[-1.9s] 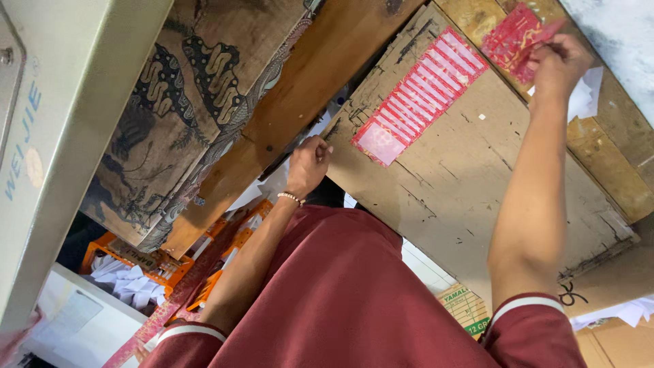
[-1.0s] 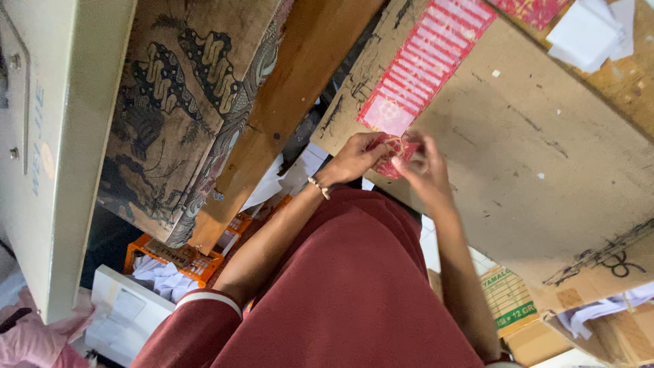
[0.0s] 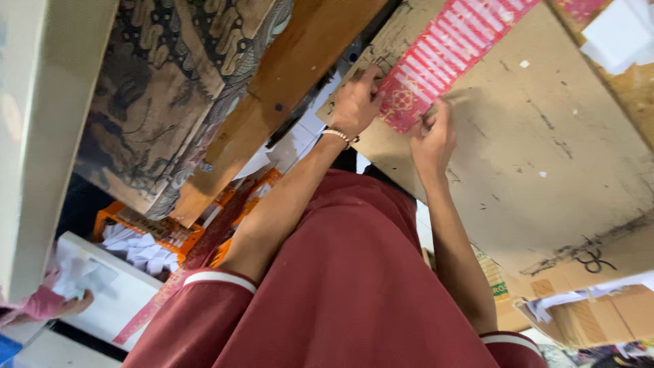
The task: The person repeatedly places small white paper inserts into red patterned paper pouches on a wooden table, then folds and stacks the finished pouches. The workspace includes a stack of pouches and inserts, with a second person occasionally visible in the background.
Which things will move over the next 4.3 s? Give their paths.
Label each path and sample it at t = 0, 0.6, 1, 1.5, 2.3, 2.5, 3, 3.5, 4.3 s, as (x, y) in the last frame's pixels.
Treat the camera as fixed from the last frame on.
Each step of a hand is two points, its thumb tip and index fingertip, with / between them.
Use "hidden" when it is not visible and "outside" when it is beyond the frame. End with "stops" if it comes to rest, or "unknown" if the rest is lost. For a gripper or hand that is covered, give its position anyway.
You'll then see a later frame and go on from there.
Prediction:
small white paper insert: hidden hidden (622, 41) (555, 110) (398, 142) (400, 112) (404, 104) (390, 93) (390, 93)
left hand: (381, 94)/(378, 77) (346, 118)/(341, 107) (359, 138)/(353, 125) (430, 161)/(420, 129) (391, 137)/(390, 136) (385, 110)/(380, 106) (386, 101)/(382, 98) (370, 128)/(360, 124) (372, 146)/(364, 141)
right hand: (423, 119)/(439, 99) (603, 54)/(626, 38) (618, 47)/(621, 34) (556, 128)/(562, 129) (405, 150)/(412, 130) (411, 119)/(418, 105) (415, 112)/(428, 99) (550, 55)/(557, 57) outside

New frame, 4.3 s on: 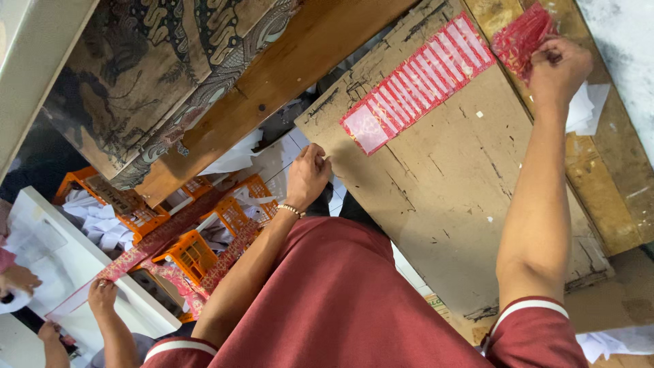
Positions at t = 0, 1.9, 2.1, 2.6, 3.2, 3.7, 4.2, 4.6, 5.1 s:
red patterned square piece: (527, 37) (490, 291) (461, 209) (335, 132) (314, 125) (322, 142) (350, 155) (358, 151) (351, 136)
right hand: (540, 54)/(535, 47) (483, 289)/(484, 288) (446, 216)/(452, 220) (344, 137)/(350, 119) (323, 116)/(333, 110) (314, 110)/(324, 112) (364, 158)/(370, 155) (367, 159)/(375, 154) (363, 150)/(382, 136)

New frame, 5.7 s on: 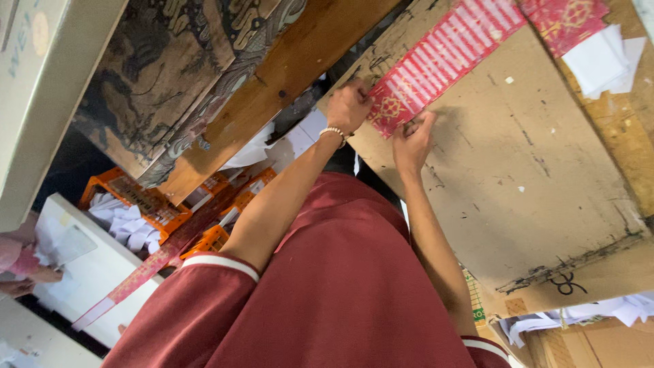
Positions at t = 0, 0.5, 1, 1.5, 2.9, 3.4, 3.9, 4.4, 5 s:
small white paper insert: hidden (599, 55) (602, 41) (598, 43) (419, 149) (388, 111) stops
left hand: (374, 98)/(366, 93) (346, 121)/(334, 121) (343, 131)/(334, 133) (348, 129)/(341, 131) (410, 149)/(406, 132) (373, 105)/(372, 96) (374, 98)/(371, 87) (370, 103)/(355, 87) (345, 135)/(331, 127)
right hand: (401, 124)/(419, 116) (587, 82)/(592, 80) (600, 60)/(612, 52) (603, 63)/(606, 53) (423, 152)/(428, 151) (398, 118)/(416, 90) (403, 118)/(420, 91) (444, 107)/(461, 88) outside

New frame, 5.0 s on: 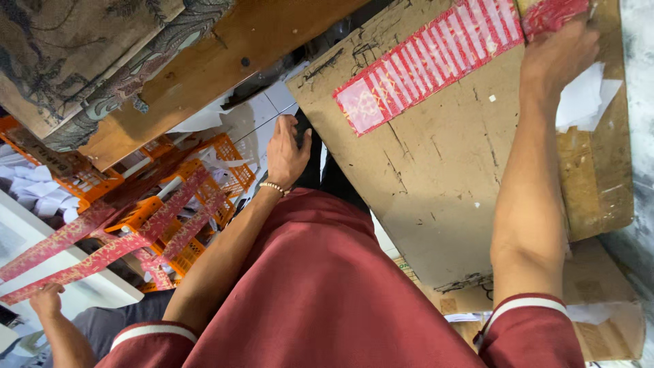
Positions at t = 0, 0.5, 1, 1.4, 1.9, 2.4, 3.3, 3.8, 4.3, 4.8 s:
red patterned square piece: (554, 14) (567, 54) (443, 175) (364, 162) (351, 121) (354, 120) (361, 117) stops
small white paper insert: hidden hidden hidden hidden hidden hidden (594, 106) (598, 205) (363, 174) (345, 122)
left hand: (309, 131)/(294, 120) (342, 124)/(329, 111) (429, 197)/(444, 160) (356, 161)/(364, 148) (335, 108)/(327, 105) (336, 108)/(325, 100) (330, 140)/(315, 132) (379, 171)/(375, 148) (359, 156)/(363, 150) (337, 108)/(342, 89)
right hand: (553, 31)/(568, 17) (588, 43)/(595, 38) (439, 170)/(444, 170) (368, 162)/(376, 146) (365, 125)/(373, 114) (382, 126)/(400, 112) (573, 109)/(578, 103) (548, 185)/(570, 179) (363, 170)/(372, 161) (364, 125)/(371, 115)

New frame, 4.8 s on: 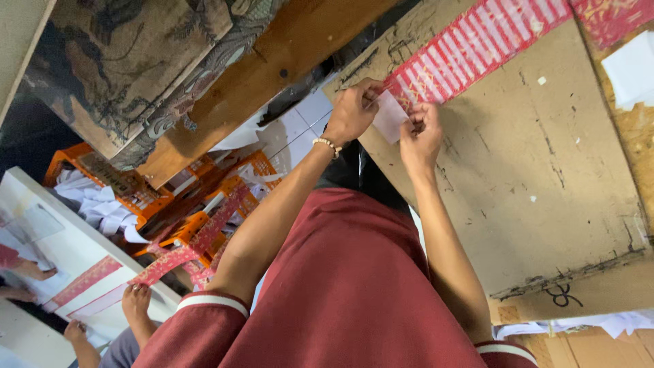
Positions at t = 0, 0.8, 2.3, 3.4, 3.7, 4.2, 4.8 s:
red patterned square piece: hidden hidden outside outside (564, 122) (367, 160) (373, 128)
left hand: (377, 107)/(381, 88) (374, 99)/(366, 75) (456, 132)/(455, 110) (385, 132)/(382, 122) (423, 146)/(416, 126) (369, 155)/(370, 152) (359, 116)/(364, 100)
right hand: (405, 122)/(412, 111) (445, 113)/(460, 104) outside outside (562, 126)/(560, 129) (383, 173)/(398, 153) (385, 142)/(390, 137)

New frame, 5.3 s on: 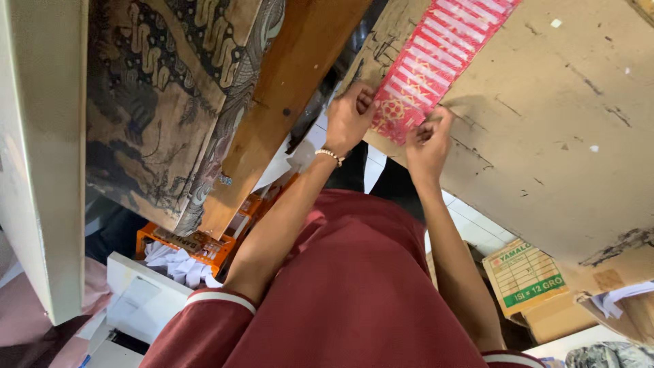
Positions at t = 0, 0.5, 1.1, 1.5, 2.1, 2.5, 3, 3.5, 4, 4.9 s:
small white paper insert: hidden hidden outside outside outside (607, 63) (392, 143) (400, 135) (395, 113) (395, 107)
left hand: (379, 102)/(372, 92) (360, 106)/(348, 99) (384, 149)/(374, 145) (398, 160)/(387, 157) (404, 170)/(394, 166) (496, 159)/(465, 124) (385, 131)/(397, 128) (379, 132)/(380, 125) (383, 105)/(378, 88) (376, 101)/(372, 86)
right hand: (411, 129)/(434, 109) (584, 59)/(595, 52) outside outside outside (610, 74)/(622, 71) (397, 151)/(406, 142) (408, 140)/(422, 110) (409, 121)/(418, 106) (416, 119)/(430, 107)

